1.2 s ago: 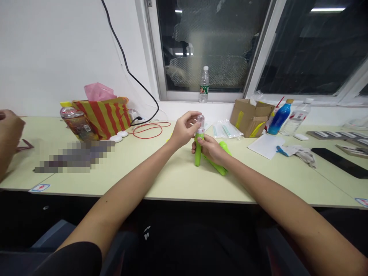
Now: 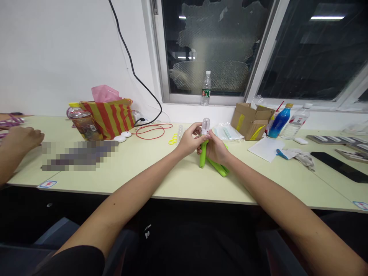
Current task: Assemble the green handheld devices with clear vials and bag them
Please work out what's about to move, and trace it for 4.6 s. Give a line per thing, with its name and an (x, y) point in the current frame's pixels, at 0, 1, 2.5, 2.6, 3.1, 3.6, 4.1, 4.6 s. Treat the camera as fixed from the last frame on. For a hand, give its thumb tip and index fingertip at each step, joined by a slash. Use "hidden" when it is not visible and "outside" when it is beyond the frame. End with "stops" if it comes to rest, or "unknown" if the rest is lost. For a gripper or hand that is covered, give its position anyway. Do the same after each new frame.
green handheld device: (204, 151) (204, 150) (203, 143) (203, 143) (204, 144) (201, 143) (205, 143) (204, 139)
clear vial cap: (206, 126) (208, 126) (204, 118) (204, 117) (200, 117) (198, 117) (200, 117) (194, 118)
left hand: (210, 136)/(205, 126) (210, 136)/(209, 130) (207, 130)/(203, 123) (207, 129)/(203, 123) (203, 126)/(202, 124) stops
right hand: (209, 128)/(200, 137) (211, 127)/(199, 136) (199, 141)/(204, 134) (199, 139)/(204, 137) (205, 132)/(198, 139) (201, 136)/(200, 138) (204, 133)/(200, 141) (200, 134)/(201, 140)

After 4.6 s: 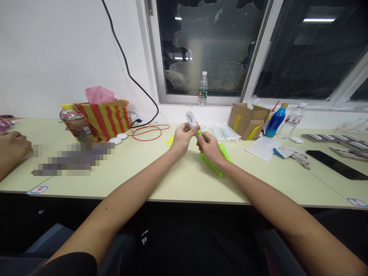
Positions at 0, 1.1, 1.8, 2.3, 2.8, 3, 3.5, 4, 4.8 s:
green handheld device: (201, 140) (199, 138) (200, 145) (204, 151) (216, 137) (222, 134) (226, 133) (228, 133) (224, 134)
clear vial cap: (191, 119) (186, 126) (192, 127) (198, 126) (213, 116) (225, 112) (227, 115) (228, 114) (222, 113)
left hand: (201, 126)/(197, 126) (184, 114)/(187, 118) (194, 99)/(193, 118) (195, 97)/(198, 119) (177, 116)/(177, 121) (167, 128)/(167, 131) (171, 129)/(171, 133) (200, 134)/(202, 132) (202, 138)/(204, 133)
right hand: (197, 135)/(198, 141) (196, 138)/(199, 142) (195, 148)/(203, 148) (201, 151)/(202, 153) (212, 133)/(213, 135) (219, 128)/(220, 131) (222, 128)/(221, 127) (224, 128)/(224, 127) (218, 128)/(220, 127)

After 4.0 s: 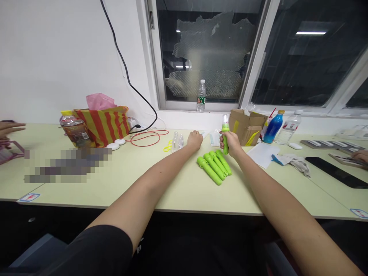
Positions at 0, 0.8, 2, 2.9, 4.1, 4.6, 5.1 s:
green handheld device: (225, 140) (221, 141) (222, 103) (223, 132) (219, 134) (219, 133) (216, 135)
clear vial cap: (225, 120) (219, 120) (243, 75) (239, 120) (242, 117) (243, 118) (234, 118)
clear plastic bag with teal label: (203, 134) (206, 137) (206, 156) (200, 193) (169, 152) (173, 153) (172, 158)
left hand: (198, 140)/(200, 138) (200, 144)/(202, 140) (196, 123)/(203, 118) (202, 202)/(211, 178) (200, 151)/(206, 138) (200, 152)/(204, 139) (203, 152)/(204, 140)
right hand: (221, 134)/(222, 133) (216, 135)/(218, 134) (220, 100)/(227, 95) (220, 129)/(228, 126) (220, 125)/(231, 122) (219, 127)/(231, 121) (220, 123)/(225, 125)

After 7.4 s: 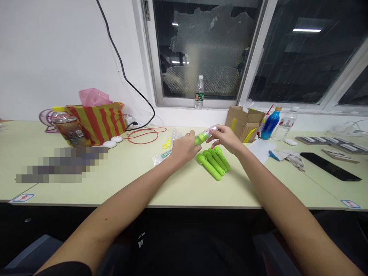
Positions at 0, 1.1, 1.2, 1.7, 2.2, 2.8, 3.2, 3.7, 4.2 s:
green handheld device: (200, 140) (199, 139) (200, 139) (201, 136) (200, 140) (199, 142) (199, 144) (198, 146) (200, 152)
clear vial cap: (211, 131) (209, 132) (209, 132) (210, 126) (197, 116) (186, 123) (186, 125) (186, 126) (190, 132)
clear plastic bag with teal label: (167, 154) (166, 154) (167, 154) (198, 140) (201, 159) (209, 156) (208, 159) (208, 160) (207, 164)
left hand: (198, 145)/(193, 139) (200, 143)/(195, 137) (201, 143)/(195, 137) (207, 144)/(197, 139) (192, 118)/(191, 110) (185, 118)/(182, 115) (187, 120)/(184, 116) (187, 122)/(184, 118) (193, 128)/(190, 125)
right hand: (208, 130)/(209, 133) (206, 131)/(204, 133) (206, 131)/(204, 135) (215, 119)/(213, 126) (196, 110)/(194, 118) (195, 135)/(191, 140) (196, 135)/(189, 143) (195, 134)/(188, 143) (195, 131)/(189, 139)

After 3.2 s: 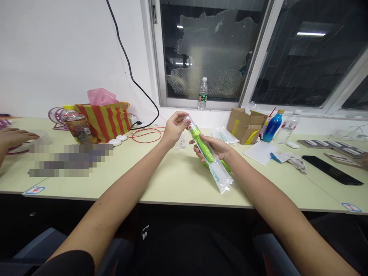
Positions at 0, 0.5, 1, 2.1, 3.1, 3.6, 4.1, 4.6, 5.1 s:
green handheld device: (202, 144) (201, 146) (203, 151) (197, 165) (202, 165) (199, 163) (198, 162) (197, 159) (201, 159)
clear vial cap: (190, 125) (191, 126) (194, 132) (197, 142) (199, 143) (198, 142) (197, 142) (195, 138) (199, 138)
clear plastic bag with teal label: (211, 159) (211, 160) (209, 163) (197, 162) (202, 163) (198, 161) (197, 161) (197, 157) (200, 158)
left hand: (191, 120)/(188, 116) (191, 122)/(188, 119) (196, 128)/(194, 125) (198, 135)/(198, 135) (197, 138)/(195, 135) (195, 136)/(195, 133) (192, 138)/(197, 136) (189, 136)/(191, 136) (192, 129)/(190, 131)
right hand: (199, 135)/(192, 143) (199, 134)/(192, 142) (199, 131)/(192, 139) (197, 132)/(196, 140) (203, 137)/(202, 135) (205, 137)/(204, 135) (206, 138)/(204, 138) (206, 132)/(207, 134) (202, 136)/(206, 138)

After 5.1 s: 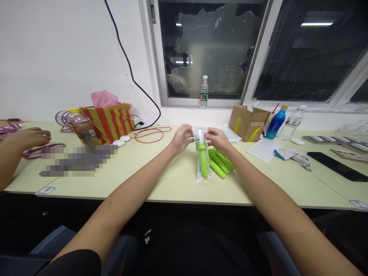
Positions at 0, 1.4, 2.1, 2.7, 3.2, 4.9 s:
green handheld device: (203, 158) (197, 136) (205, 139) (198, 134) hidden (203, 132)
clear vial cap: (201, 137) (185, 122) (199, 136) hidden hidden (201, 127)
clear plastic bag with teal label: (202, 156) (197, 136) (205, 140) (199, 135) hidden (202, 133)
green handheld device: (217, 169) (217, 169) (217, 169) (217, 169) (217, 169) (209, 165)
left hand: (193, 128)/(191, 130) (179, 117)/(180, 122) (186, 127)/(184, 134) (176, 129)/(174, 135) (178, 131)/(176, 136) unknown
right hand: (204, 135)/(208, 137) (202, 139)/(203, 146) (207, 136)/(209, 139) (200, 135)/(201, 132) unknown

